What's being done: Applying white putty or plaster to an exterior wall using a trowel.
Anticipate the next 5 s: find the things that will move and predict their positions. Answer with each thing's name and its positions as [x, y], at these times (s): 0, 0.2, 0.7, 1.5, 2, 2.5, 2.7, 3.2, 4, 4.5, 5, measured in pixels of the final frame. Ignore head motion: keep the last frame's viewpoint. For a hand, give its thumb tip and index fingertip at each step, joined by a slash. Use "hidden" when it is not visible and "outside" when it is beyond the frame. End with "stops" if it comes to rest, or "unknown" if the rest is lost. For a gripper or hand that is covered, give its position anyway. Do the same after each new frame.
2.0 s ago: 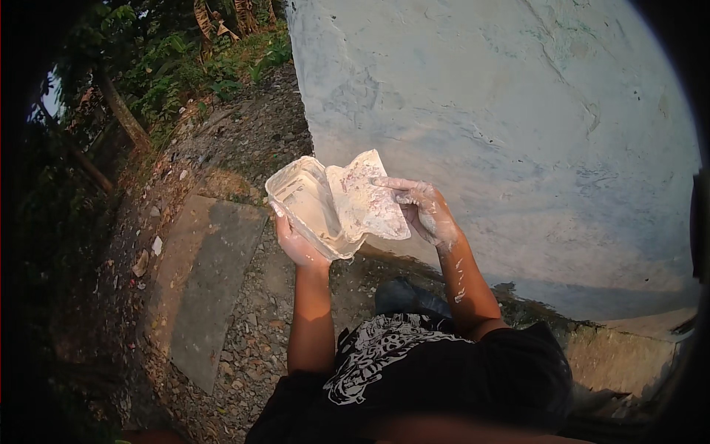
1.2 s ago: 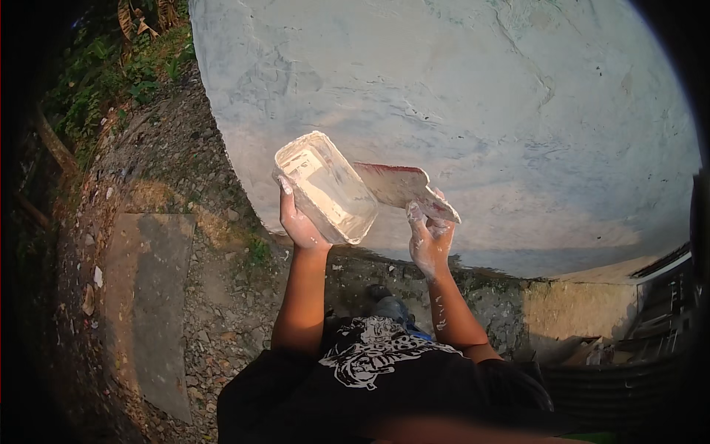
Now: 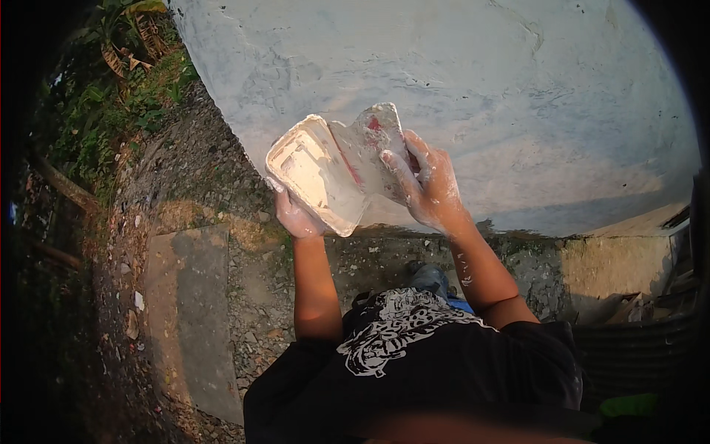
white plastic putty tub: [314, 175] [313, 193] [294, 175] [297, 191] [335, 233] [377, 281] [392, 303] [412, 349] [334, 352] [316, 353] [318, 339]
putty-covered flat scraper: [372, 151] [339, 169] [333, 143] [315, 155] [352, 204] [406, 271] [416, 296] [427, 343] [341, 335] [322, 337] [323, 318]
blue plastic stool: [459, 306] [459, 306] [459, 306] [459, 306] [459, 306] [459, 306] [459, 306] [453, 317] [369, 308] [343, 304] [340, 290]
left hand: [275, 180]/[291, 153] [272, 193]/[289, 162] [267, 179]/[271, 158] [263, 181]/[284, 160] [299, 210]/[331, 197] [358, 255]/[381, 253] [377, 280]/[394, 279] [400, 330]/[409, 330] [315, 349]/[326, 338] [296, 352]/[308, 342] [294, 340]/[307, 326]
right hand: [393, 158]/[394, 143] [353, 175]/[349, 151] [341, 147]/[337, 133] [314, 152]/[322, 142] [367, 217]/[378, 203] [434, 284]/[440, 280] [444, 304]/[448, 302] [449, 331]/[462, 331] [375, 320]/[388, 313] [368, 307]/[372, 304] [350, 304]/[354, 298]

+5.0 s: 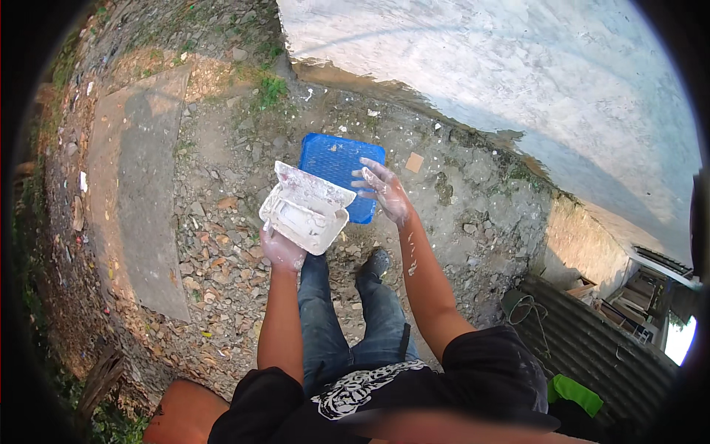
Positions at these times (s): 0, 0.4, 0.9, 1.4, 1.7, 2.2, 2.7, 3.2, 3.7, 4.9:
white plastic putty tub: [302, 220] [274, 160] [169, 30] outside hidden hidden hidden hidden hidden hidden
putty-covered flat scraper: [314, 188] [286, 112] outside hidden hidden hidden hidden hidden hidden hidden
left hand: [266, 219]/[286, 198] [209, 162]/[252, 118] [91, 61]/outside unknown
right hand: [364, 174]/[365, 166] [323, 129]/[340, 107] outside unknown

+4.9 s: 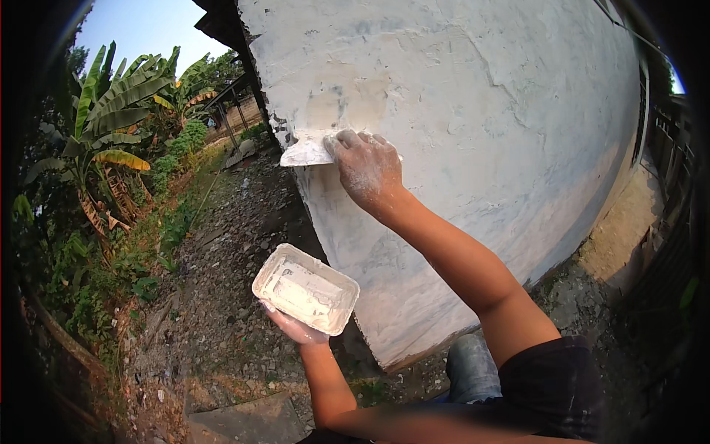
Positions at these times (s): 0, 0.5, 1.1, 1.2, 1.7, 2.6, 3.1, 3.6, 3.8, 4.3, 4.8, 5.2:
white plastic putty tub: [306, 289] [326, 153] [276, 101] [275, 104] [272, 122] [249, 113] [238, 115] [262, 87] [265, 92] [268, 101] [277, 102] [277, 94]
putty-covered flat scraper: [331, 149] [426, 31] [369, 14] [368, 15] [370, 36] outside [390, 9] outside outside outside outside [405, 3]
left hand: [261, 302]/[278, 265] [265, 184]/[277, 135] [212, 109]/[230, 102] [207, 112]/[226, 109] [199, 135]/[222, 124] [168, 115]/[203, 102] [161, 118]/[194, 102] [180, 88]/[216, 78] [187, 94]/[222, 84] [196, 103]/[228, 93] [200, 103]/[236, 96] [202, 94]/[237, 82]
right hand: [352, 155]/[338, 145] [441, 47]/[431, 42] [388, 22]/[372, 6] [387, 23]/[371, 5] [390, 50]/[367, 25] [427, 1]/outside [420, 21]/[395, 6] outside outside outside outside [430, 12]/[417, 5]

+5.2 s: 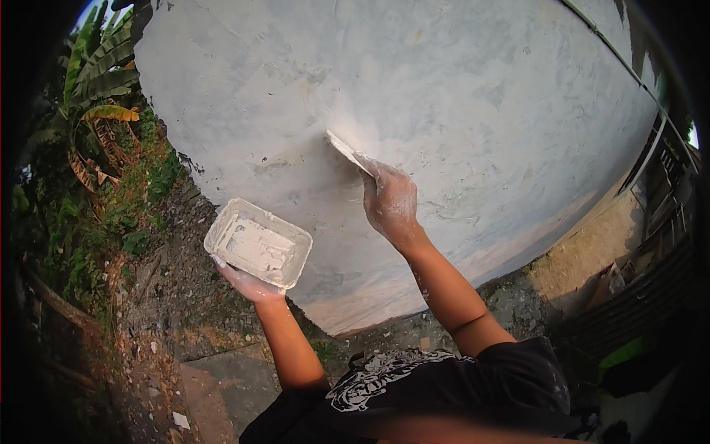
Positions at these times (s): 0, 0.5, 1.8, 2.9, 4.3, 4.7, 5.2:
white plastic putty tub: [257, 243] [268, 253] [271, 247] [322, 243] [351, 86] [354, 57] [318, 74]
putty-covered flat scraper: [355, 157] [348, 173] [331, 240] [390, 238] [486, 32] outside outside
left hand: [213, 256]/[229, 223] [227, 262]/[240, 235] [226, 257]/[241, 224] [304, 275]/[292, 235] [325, 64]/[296, 15] [314, 31]/outside [280, 62]/[239, 16]
right hand: [374, 172]/[366, 159] [365, 190]/[354, 166] [344, 246]/[331, 237] [386, 237]/[387, 225] [486, 36]/[488, 29] outside outside

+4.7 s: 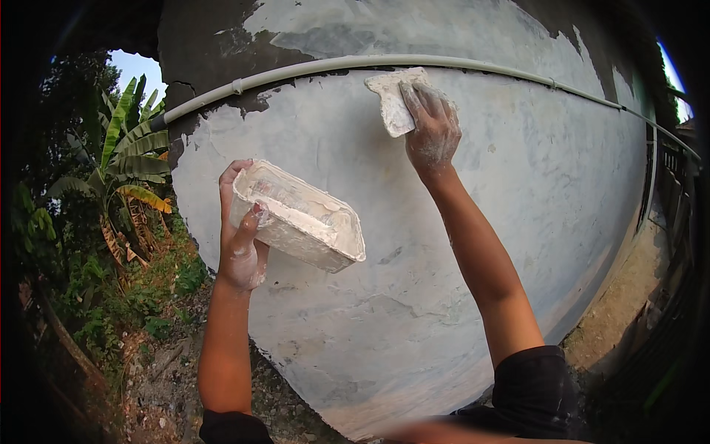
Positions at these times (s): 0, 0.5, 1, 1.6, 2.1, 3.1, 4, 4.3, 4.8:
white plastic putty tub: [298, 216] [279, 230] [289, 235] [275, 228] [264, 243] [223, 253] [216, 253] [222, 263] [230, 258]
putty-covered flat scraper: [405, 100] [374, 106] [452, 80] [375, 123] [436, 83] [401, 98] [313, 114] [343, 115] [480, 85]
left hand: [260, 208]/[250, 160] [242, 231]/[226, 180] [250, 241]/[237, 185] [234, 228]/[228, 188] [218, 252]/[206, 199] [185, 256]/[180, 219] [174, 259]/[174, 223] [171, 270]/[174, 229] [182, 264]/[182, 230]
right hand: [413, 110]/[408, 87] [385, 119]/[378, 105] [459, 88]/[449, 75] [385, 129]/[382, 126] [432, 88]/[424, 80] [403, 108]/[399, 103] [328, 130]/[328, 128] [360, 129]/[360, 127] [485, 103]/[482, 95]

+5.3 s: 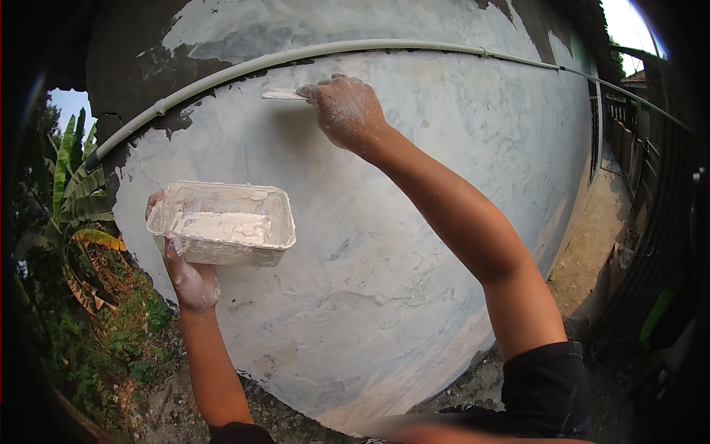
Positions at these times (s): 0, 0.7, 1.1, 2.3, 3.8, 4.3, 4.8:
white plastic putty tub: [222, 223] [158, 296] [159, 304] [153, 322] [173, 298] [177, 308] [165, 315]
putty-covered flat scraper: [308, 93] [205, 144] [362, 66] [253, 100] [327, 83] [215, 168] [230, 111]
left hand: [163, 234]/[163, 195] [113, 318]/[101, 276] [119, 332]/[111, 292] [120, 348]/[101, 308] [126, 332]/[118, 280] [132, 336]/[122, 292] [130, 344]/[113, 306]
right hand: [322, 105]/[315, 106] [214, 143]/[213, 143] [354, 66]/[353, 61] [259, 107]/[248, 92] [328, 94]/[313, 78] [220, 179]/[218, 172] [230, 122]/[224, 110]

